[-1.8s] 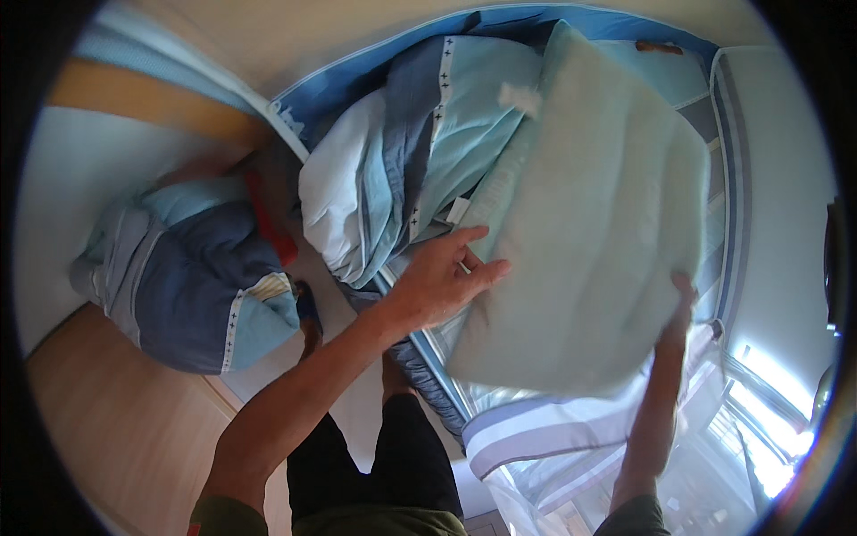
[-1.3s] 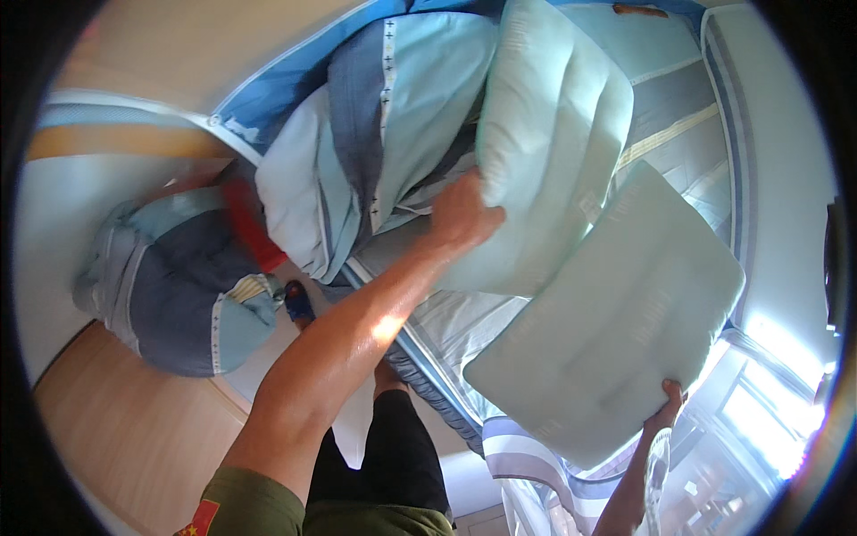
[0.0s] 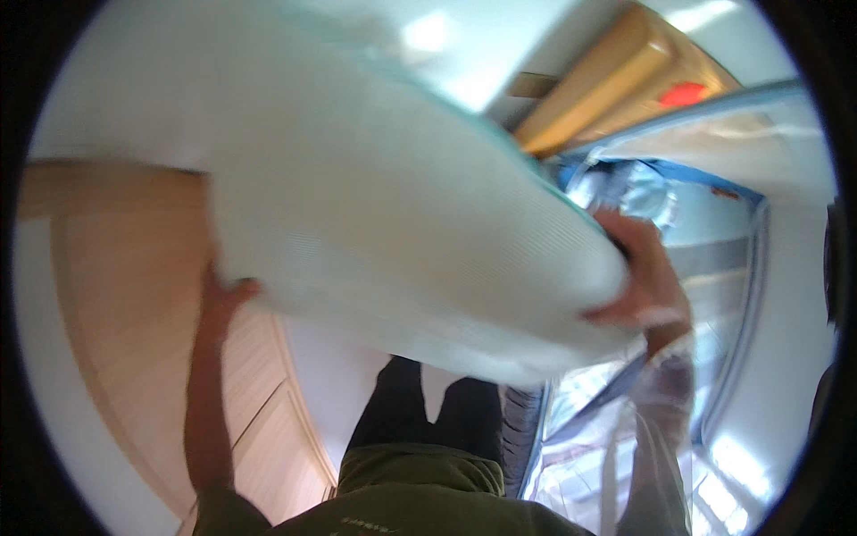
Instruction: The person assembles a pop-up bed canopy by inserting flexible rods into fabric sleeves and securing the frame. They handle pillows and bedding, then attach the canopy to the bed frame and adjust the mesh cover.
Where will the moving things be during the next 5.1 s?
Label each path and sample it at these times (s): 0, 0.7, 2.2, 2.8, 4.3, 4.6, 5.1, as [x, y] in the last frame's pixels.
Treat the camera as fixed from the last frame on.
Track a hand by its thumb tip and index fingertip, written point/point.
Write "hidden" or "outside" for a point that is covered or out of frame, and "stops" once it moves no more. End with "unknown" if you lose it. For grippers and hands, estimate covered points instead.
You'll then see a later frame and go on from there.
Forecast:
light blue and grey thin blanket: [627, 194] [627, 194] [627, 194] [627, 194] [629, 333] [609, 344] [587, 344]
wooden back scratcher: [724, 193] [724, 193] [724, 193] [724, 193] [509, 271] [458, 236] [289, 154]
left hand: [254, 285]/[235, 252] [319, 301]/[304, 283] [644, 244]/[646, 240] [701, 200]/[708, 192] [486, 365]/[479, 340] [419, 353]/[419, 344] [257, 263]/[261, 225]
right hand: [579, 295]/[577, 230] outside [644, 289]/[652, 299] [638, 293]/[646, 302] [600, 330]/[620, 319] [600, 358]/[615, 355] [596, 364]/[588, 380]

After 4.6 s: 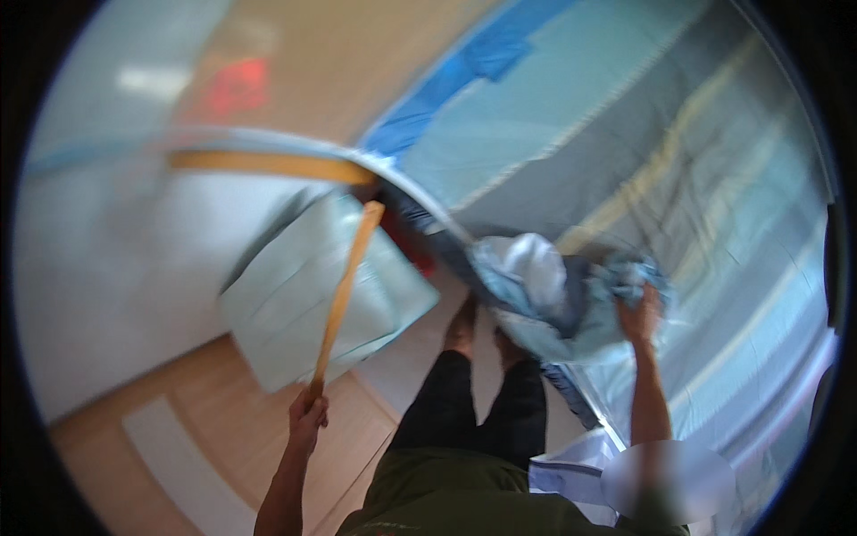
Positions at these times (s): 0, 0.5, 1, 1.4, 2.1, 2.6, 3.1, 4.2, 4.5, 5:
light blue and grey thin blanket: [569, 297] [584, 295] [562, 293] [493, 310] [282, 324] [278, 314] stops
wooden back scratcher: [341, 297] [263, 300] [271, 293] [278, 229] stops
blue-trimmed mesh bed canopy: [629, 188] [629, 188] [629, 188] [629, 188] [638, 217] [623, 211] [611, 195] [578, 197] [572, 196] [563, 200]
striped fitted bed sheet: [656, 174] [656, 174] [656, 174] [656, 174] [656, 174] [656, 174] [656, 174] [656, 174] [625, 197] [623, 208]
left hand: [320, 401]/[320, 395] [267, 376]/[254, 356] [309, 354]/[294, 330] [433, 367]/[438, 333] [242, 342]/[231, 321] [273, 316]/[269, 292] [401, 277]/[409, 261] [423, 211]/[419, 211] [431, 227]/[424, 233] [405, 172]/[401, 170]
right hand: [620, 297]/[645, 278] [624, 304]/[641, 320] [582, 326]/[596, 319] [436, 438]/[460, 388] [563, 380]/[574, 369] [544, 324]/[546, 316] [533, 333]/[538, 327] [542, 347]/[546, 343] [551, 353]/[554, 349] [548, 350]/[552, 348]

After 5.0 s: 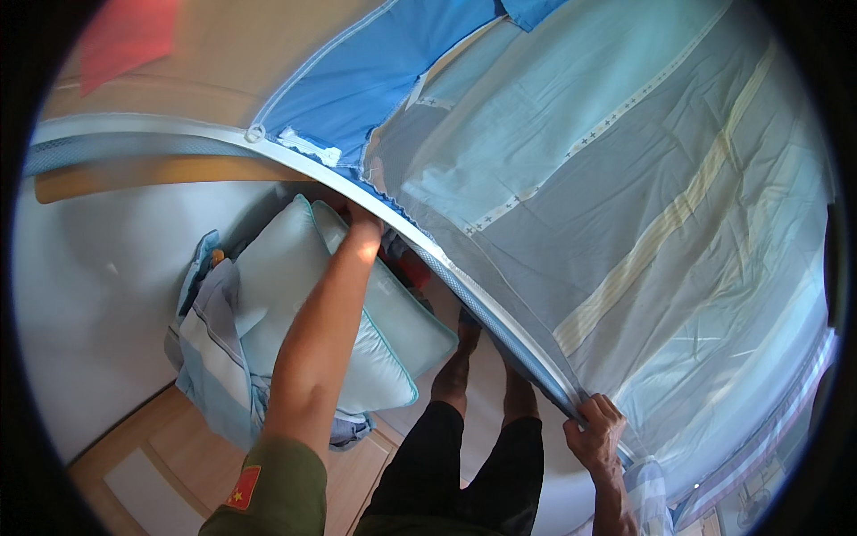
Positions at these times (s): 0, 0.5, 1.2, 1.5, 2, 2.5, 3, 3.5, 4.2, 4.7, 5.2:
blue-trimmed mesh bed canopy: [603, 214] [602, 218] [625, 215] [647, 214] [653, 218] [653, 223] [655, 217] [643, 204] [725, 204] [726, 206] [679, 232]
striped fitted bed sheet: [663, 221] [660, 223] [672, 215] [696, 205] [691, 218] [684, 230] [696, 231] [715, 228] [722, 218] stops
left hand: [375, 170]/[369, 169] [352, 179]/[352, 181] [514, 226]/[488, 212] [586, 291]/[559, 263] [531, 219]/[509, 208] [514, 159]/[486, 149] [566, 205]/[558, 198] [604, 280]/[585, 276] [377, 231]/[387, 213] [379, 214]/[382, 197] [403, 237]/[421, 229]
right hand: [580, 419]/[587, 419] [579, 419]/[586, 420] [580, 427]/[588, 427] [584, 439]/[591, 435] [572, 428]/[580, 425] [575, 451]/[587, 449] [578, 453]/[589, 451] [582, 452]/[590, 448] [565, 429]/[572, 419] [570, 416]/[575, 408] [569, 390]/[574, 385]

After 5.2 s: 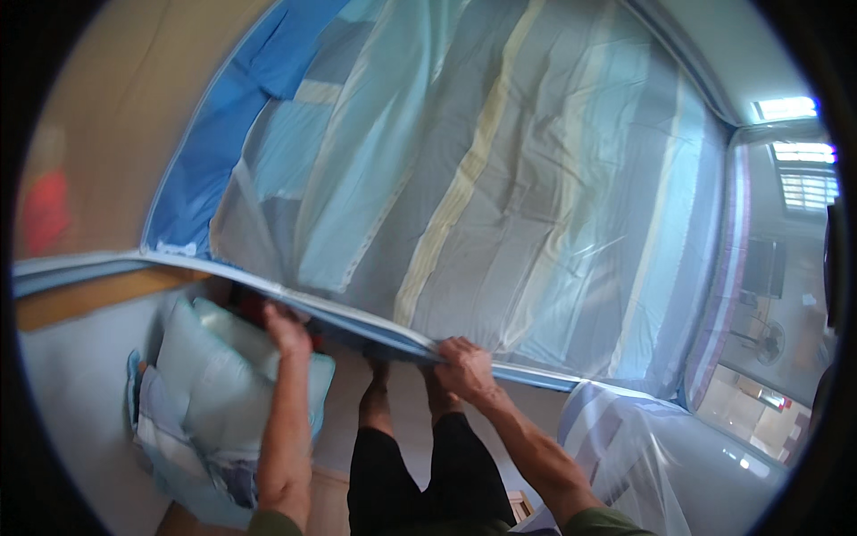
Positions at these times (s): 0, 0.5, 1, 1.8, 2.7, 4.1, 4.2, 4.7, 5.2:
blue-trimmed mesh bed canopy: [475, 188] [456, 219] [445, 219] [437, 220] [472, 224] [459, 218] [441, 222] [411, 236] [395, 239]
striped fitted bed sheet: [509, 181] [505, 208] [485, 203] [472, 208] [506, 219] [508, 219] [504, 226] [494, 241] [493, 246]
left hand: [264, 298]/[277, 287] [334, 321]/[341, 317] [394, 365]/[398, 358] [302, 284]/[305, 277] [306, 350]/[324, 333] [276, 311]/[279, 305] [279, 308]/[279, 302] [291, 319]/[285, 308] [293, 325]/[286, 303]
right hand: [446, 362]/[447, 356] [481, 391]/[485, 385] [484, 394]/[488, 387] [488, 395]/[492, 388] [477, 395]/[481, 387] [456, 335]/[466, 326] [482, 332]/[489, 327] [450, 326]/[457, 303] [436, 293]/[435, 277]

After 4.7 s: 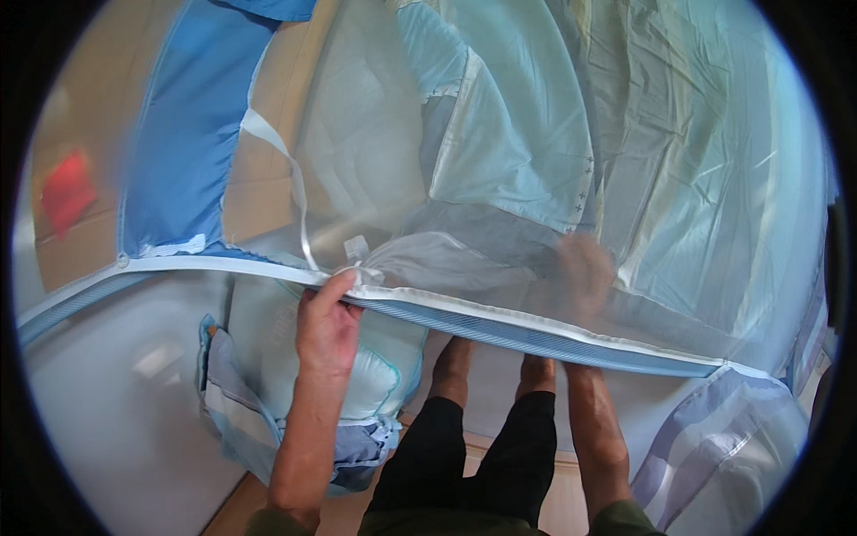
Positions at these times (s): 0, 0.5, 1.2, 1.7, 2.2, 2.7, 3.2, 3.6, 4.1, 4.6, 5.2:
blue-trimmed mesh bed canopy: [482, 147] [459, 155] [553, 124] [662, 58] [627, 77] [627, 42] [605, 35] [534, 48] [527, 14] outside outside
striped fitted bed sheet: [609, 154] [607, 161] [667, 151] [669, 94] [656, 102] [666, 54] [666, 54] [666, 54] [666, 54] outside outside
left hand: [346, 276]/[340, 263] [349, 283]/[342, 256] [319, 269]/[327, 250] [304, 266]/[315, 258] [303, 268]/[315, 259] [318, 262]/[323, 261] [325, 255]/[329, 256] [348, 234]/[356, 230] [370, 197]/[357, 166] [366, 183]/[370, 172] [393, 100]/[401, 100]
right hand: [557, 271]/[566, 241] [538, 225]/[535, 205] [604, 247]/[654, 229] [624, 257]/[621, 246] [652, 249]/[650, 226] [529, 377]/[542, 359] [481, 403]/[475, 376] [542, 266]/[555, 220] [508, 133]/[514, 79] [545, 11]/[552, 16] [523, 41]/[532, 48]

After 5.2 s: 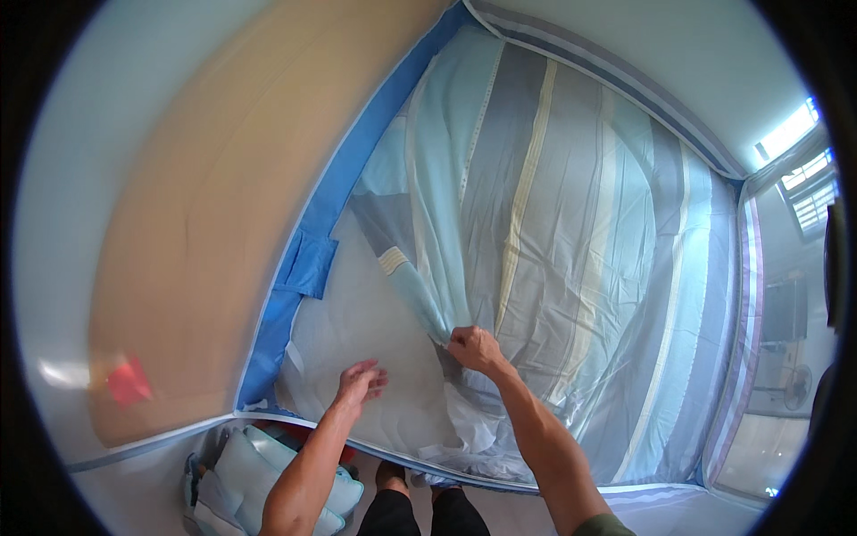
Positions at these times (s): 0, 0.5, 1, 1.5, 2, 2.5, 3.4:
blue-trimmed mesh bed canopy: [516, 268] [485, 272] [483, 304] [466, 302] [482, 308] [488, 325] [573, 399]
striped fitted bed sheet: [549, 261] [538, 276] [548, 295] [549, 303] stops
left hand: [377, 367]/[379, 361] [385, 291]/[357, 283] [389, 360]/[377, 325] [349, 410]/[341, 390] [240, 407]/[229, 411] [188, 412]/[188, 411] [168, 421]/[170, 428]
right hand: [455, 345]/[459, 346] [465, 358]/[467, 356] [465, 368]/[475, 350] [475, 385]/[481, 385] [488, 483]/[487, 486] [522, 503]/[510, 501] outside

